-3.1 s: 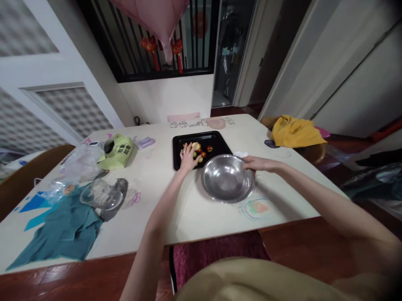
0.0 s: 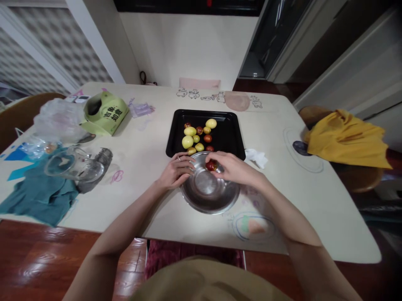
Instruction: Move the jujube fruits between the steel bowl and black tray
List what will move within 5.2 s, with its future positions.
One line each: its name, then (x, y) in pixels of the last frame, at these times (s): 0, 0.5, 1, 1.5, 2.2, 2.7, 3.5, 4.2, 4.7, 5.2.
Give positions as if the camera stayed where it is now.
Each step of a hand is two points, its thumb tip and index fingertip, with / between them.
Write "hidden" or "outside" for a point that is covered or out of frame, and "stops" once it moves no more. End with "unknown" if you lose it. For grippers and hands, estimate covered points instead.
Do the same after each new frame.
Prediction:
red mottled jujube: (211, 166) (208, 173) (215, 174) stops
dark red jujube: (210, 149) (210, 149) (210, 149) (209, 156) (207, 167) (204, 173) stops
round red-brown jujube: (208, 139) (208, 139) (208, 139) (208, 139) (208, 139) (208, 139) (207, 137) (214, 144) (208, 182) (204, 189)
right hand: (212, 171)/(206, 166) (211, 177)/(205, 176) (218, 149)/(210, 149) (216, 151)/(206, 150) (206, 171)/(201, 170) (206, 177)/(199, 177) (217, 146)/(203, 136) (214, 148)/(208, 144) (211, 185)/(204, 187) (208, 189)/(200, 193)

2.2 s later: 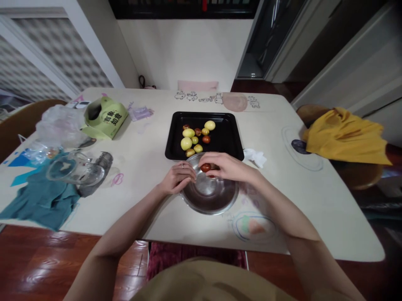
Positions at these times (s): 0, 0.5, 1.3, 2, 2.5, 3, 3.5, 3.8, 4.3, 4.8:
dark red jujube: (205, 167) (203, 174) stops
round red-brown jujube: (206, 140) (206, 140) (205, 138) (213, 145) (207, 183) (204, 190) stops
yellow-green jujube: (190, 153) (190, 153) (190, 153) (190, 153) (190, 153) (190, 153) (190, 153) (187, 152) (182, 151) (181, 152)
left hand: (191, 180)/(196, 184) (191, 180)/(196, 185) (191, 179)/(196, 184) (191, 179)/(196, 185) (191, 180)/(196, 185) (186, 173)/(197, 172) (187, 162)/(192, 148) (192, 166)/(195, 151) (186, 155)/(188, 151) (184, 153)/(186, 150)
right hand: (205, 172)/(199, 170) (205, 177)/(199, 178) (215, 146)/(201, 137) (212, 149)/(207, 145) (210, 186)/(203, 188) (207, 190)/(199, 194) (220, 141)/(216, 143) (218, 144)/(215, 147) stops

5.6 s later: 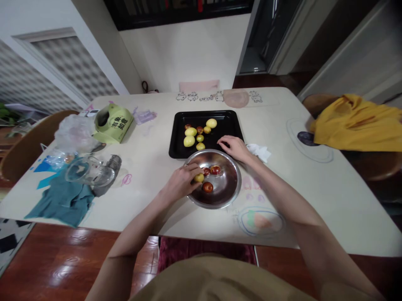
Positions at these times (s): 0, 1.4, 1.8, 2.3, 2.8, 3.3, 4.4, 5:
yellow-green jujube: (200, 146) (200, 148) (207, 142) (215, 143) (214, 155) (211, 178) stops
yellow-brown jujube: (207, 130) (207, 130) (207, 130) (207, 130) (207, 130) (207, 130) (207, 130) (214, 137)
right hand: (220, 144)/(216, 146) (212, 148)/(199, 147) (219, 138)/(208, 138) (214, 148)/(208, 142) (212, 160)/(206, 154) (213, 181)/(205, 179) (212, 138)/(202, 129) (216, 137)/(207, 132)

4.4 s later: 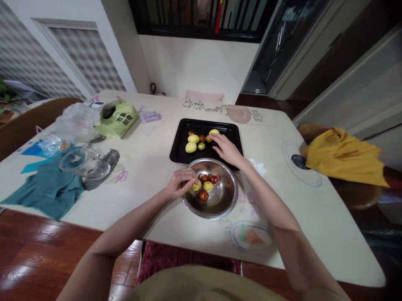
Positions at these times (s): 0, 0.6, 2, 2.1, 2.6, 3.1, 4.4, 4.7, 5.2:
yellow-brown jujube: (209, 139) (215, 146) (213, 175) stops
small green jujube: (201, 146) (201, 146) (201, 146) (201, 146) (201, 146) (201, 147) (214, 199) (213, 199) (213, 196)
left hand: (196, 181)/(199, 188) (196, 181)/(199, 188) (196, 182)/(198, 189) (196, 182)/(198, 189) (196, 181)/(198, 188) (196, 182)/(198, 189) (196, 183)/(197, 189) (196, 183)/(197, 189) (190, 170)/(195, 174)
right hand: (214, 147)/(205, 137) (217, 146)/(209, 140) (216, 178)/(208, 179) (216, 179)/(208, 180) (211, 167)/(208, 169) (210, 149)/(198, 146) (215, 200)/(209, 203) (216, 199)/(210, 205) (231, 167)/(226, 168)

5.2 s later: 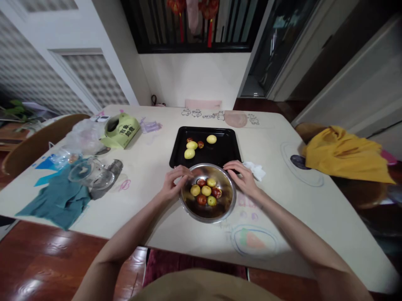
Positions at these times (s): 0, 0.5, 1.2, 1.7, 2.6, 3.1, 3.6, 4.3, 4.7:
brown mottled jujube: (200, 145) (200, 146) (200, 188) (195, 193) stops
red-brown jujube: (189, 140) (189, 140) (189, 140) (189, 140) (189, 140) (189, 141) (199, 159) (207, 205) (208, 207)
left hand: (188, 176)/(193, 179) (200, 147)/(203, 144) (200, 191)/(203, 182) (193, 202)/(197, 194) (189, 161)/(194, 159) (188, 144)/(195, 142) (199, 163)/(202, 155) (205, 212)/(214, 202) (195, 198)/(197, 198)

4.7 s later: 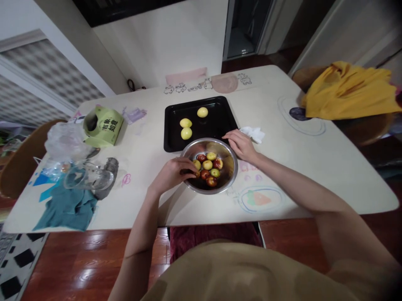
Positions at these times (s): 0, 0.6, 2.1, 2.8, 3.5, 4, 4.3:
large yellow fruit: (202, 112) (202, 112) (210, 117) (203, 155) stops
left hand: (197, 175)/(199, 175) (207, 183)/(214, 179) (190, 158)/(198, 156) (188, 157)/(196, 157) (187, 158)/(195, 158) stops
right hand: (229, 140)/(220, 141) (229, 141)/(221, 141) (209, 123)/(205, 114) (204, 162)/(196, 152) (201, 146)/(195, 141) (191, 137)/(179, 137) (192, 136)/(183, 130)

